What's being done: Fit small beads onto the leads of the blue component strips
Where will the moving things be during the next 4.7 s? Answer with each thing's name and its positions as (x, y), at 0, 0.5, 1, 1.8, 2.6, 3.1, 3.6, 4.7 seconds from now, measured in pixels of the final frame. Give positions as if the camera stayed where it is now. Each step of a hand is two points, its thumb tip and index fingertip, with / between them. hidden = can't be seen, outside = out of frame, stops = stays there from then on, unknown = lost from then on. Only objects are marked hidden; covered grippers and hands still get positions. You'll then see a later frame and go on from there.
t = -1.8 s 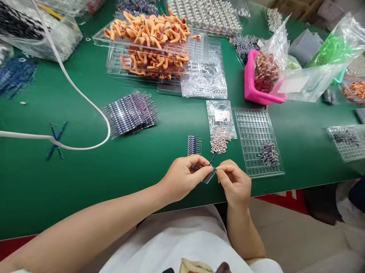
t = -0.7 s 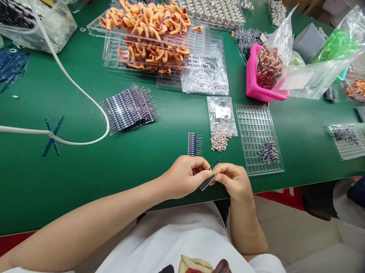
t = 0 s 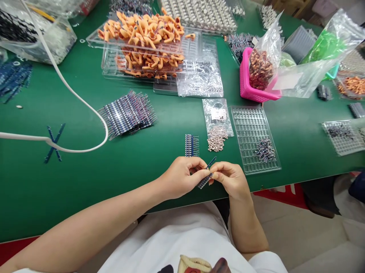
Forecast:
blue component strip with metal leads: (205, 178) (210, 172) (214, 183) (208, 172) (207, 170) (207, 169) (207, 169) (213, 174)
left hand: (210, 172)/(208, 179) (211, 171)/(209, 167) (212, 180)/(210, 187) (212, 169)/(207, 173) (210, 166)/(206, 170) (210, 166)/(206, 169) (209, 165)/(205, 169) (214, 175)/(211, 177)
right hand: (211, 174)/(210, 174) (217, 170)/(215, 173) (220, 182)/(219, 183) (278, 152)/(276, 151) (227, 157)/(222, 151) (225, 165)/(219, 161) (223, 165)/(220, 162) (221, 164)/(218, 167)

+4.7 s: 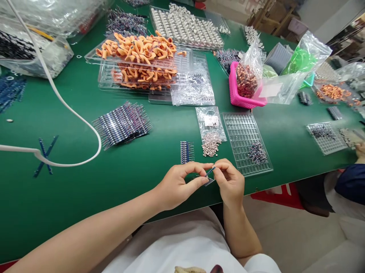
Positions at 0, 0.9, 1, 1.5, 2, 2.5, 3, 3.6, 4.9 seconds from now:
blue component strip with metal leads: (208, 179) (209, 178) (209, 178) (207, 178) (207, 178) (207, 177) (206, 175) (212, 184) (203, 172)
left hand: (208, 179)/(206, 182) (208, 181)/(207, 182) (208, 181)/(206, 182) (211, 174)/(202, 177) (208, 176)/(204, 178) (207, 176)/(203, 178) (206, 177)/(204, 179) (205, 183)/(213, 184) (204, 169)/(201, 173)
right hand: (216, 168)/(213, 172) (215, 168)/(214, 167) (215, 168)/(215, 167) (213, 169)/(213, 167) (213, 170)/(213, 168) (212, 171)/(212, 170) (211, 171)/(213, 172) (215, 169)/(213, 170) (210, 173)/(210, 173)

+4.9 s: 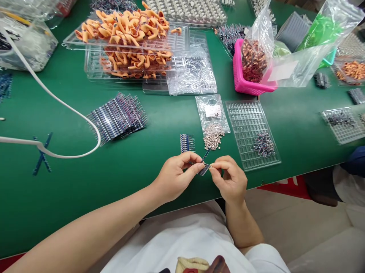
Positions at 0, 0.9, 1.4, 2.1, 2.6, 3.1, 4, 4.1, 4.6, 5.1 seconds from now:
blue component strip with metal leads: (204, 168) (204, 169) (203, 169) (202, 173) (202, 175) (202, 174) (202, 174) (202, 174) (202, 175) (202, 180)
left hand: (204, 164)/(202, 168) (205, 165)/(203, 167) (204, 165)/(203, 168) (205, 167)/(201, 170) (207, 169)/(201, 170) (207, 168)/(201, 169) (207, 167)/(202, 169) (207, 167)/(201, 169) (206, 167)/(202, 171) (206, 174)/(204, 178)
right hand: (212, 168)/(211, 168) (211, 169)/(211, 169) (211, 169)/(210, 169) (210, 171)/(210, 173) (211, 171)/(210, 172) (211, 170)/(210, 172) (211, 170)/(210, 172) (211, 170)/(210, 172) (210, 171)/(210, 172) (208, 179)/(210, 175)

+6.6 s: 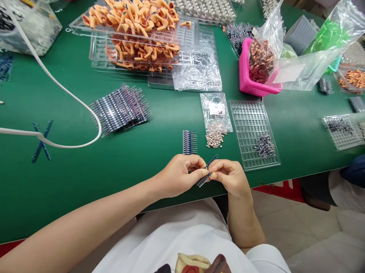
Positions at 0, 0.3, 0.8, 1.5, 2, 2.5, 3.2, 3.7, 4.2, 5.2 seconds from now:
blue component strip with metal leads: (204, 177) (206, 173) (210, 172) (210, 169) (210, 167) (209, 170) (211, 178) (206, 164) (205, 162) (209, 172)
left hand: (210, 172)/(206, 178) (214, 167)/(206, 168) (217, 168)/(209, 170) (214, 166)/(207, 167) (211, 167)/(209, 161) (208, 169)/(206, 172) (211, 173)/(205, 178) (207, 161)/(203, 164) (206, 160)/(202, 162) (216, 169)/(206, 170)
right hand: (210, 177)/(211, 174) (212, 170)/(211, 169) (215, 174)/(216, 171) (216, 171)/(217, 170) (217, 167)/(215, 170) (217, 169)/(215, 170) (225, 170)/(221, 173) (276, 147)/(276, 143) (226, 149)/(222, 148) (217, 164)/(218, 163)

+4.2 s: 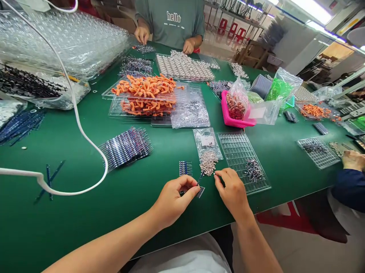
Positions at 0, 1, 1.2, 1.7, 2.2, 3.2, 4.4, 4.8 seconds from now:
blue component strip with metal leads: (200, 190) (203, 199) (204, 200) (208, 204) (209, 208) (202, 193) (201, 196) (200, 196)
left hand: (200, 188)/(197, 191) (207, 195)/(200, 197) (207, 195)/(200, 198) (204, 204)/(205, 207) (205, 207)/(209, 210) (203, 190)/(200, 193) stops
right hand: (218, 175)/(214, 174) (210, 191)/(210, 190) (210, 191)/(212, 190) (212, 190)/(213, 190) (214, 190)/(214, 189) (209, 194)/(209, 194) (208, 193)/(208, 197) (208, 194)/(208, 197)

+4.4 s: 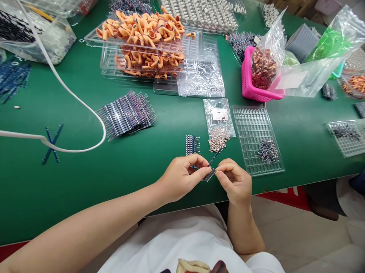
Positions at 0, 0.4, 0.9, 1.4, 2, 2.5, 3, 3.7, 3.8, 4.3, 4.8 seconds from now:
blue component strip with metal leads: (209, 173) (208, 173) (208, 180) (208, 181) (208, 177) (213, 170) (214, 179) (215, 192) (216, 187) (208, 166) (207, 162)
left hand: (212, 170)/(208, 171) (210, 169)/(207, 172) (210, 173)/(208, 179) (211, 175)/(208, 181) (210, 171)/(207, 176) (212, 171)/(212, 170) (211, 176)/(211, 182) (214, 191)/(212, 195) (214, 184)/(211, 189) (208, 163)/(206, 165) (207, 160)/(205, 163)
right hand: (217, 171)/(217, 174) (216, 172)/(216, 175) (213, 179)/(212, 177) (213, 180)/(212, 178) (214, 174)/(212, 173) (218, 170)/(217, 171) (220, 179)/(218, 179) (223, 186)/(219, 186) (233, 179)/(230, 180) (280, 151)/(277, 149) (228, 156)/(221, 149)

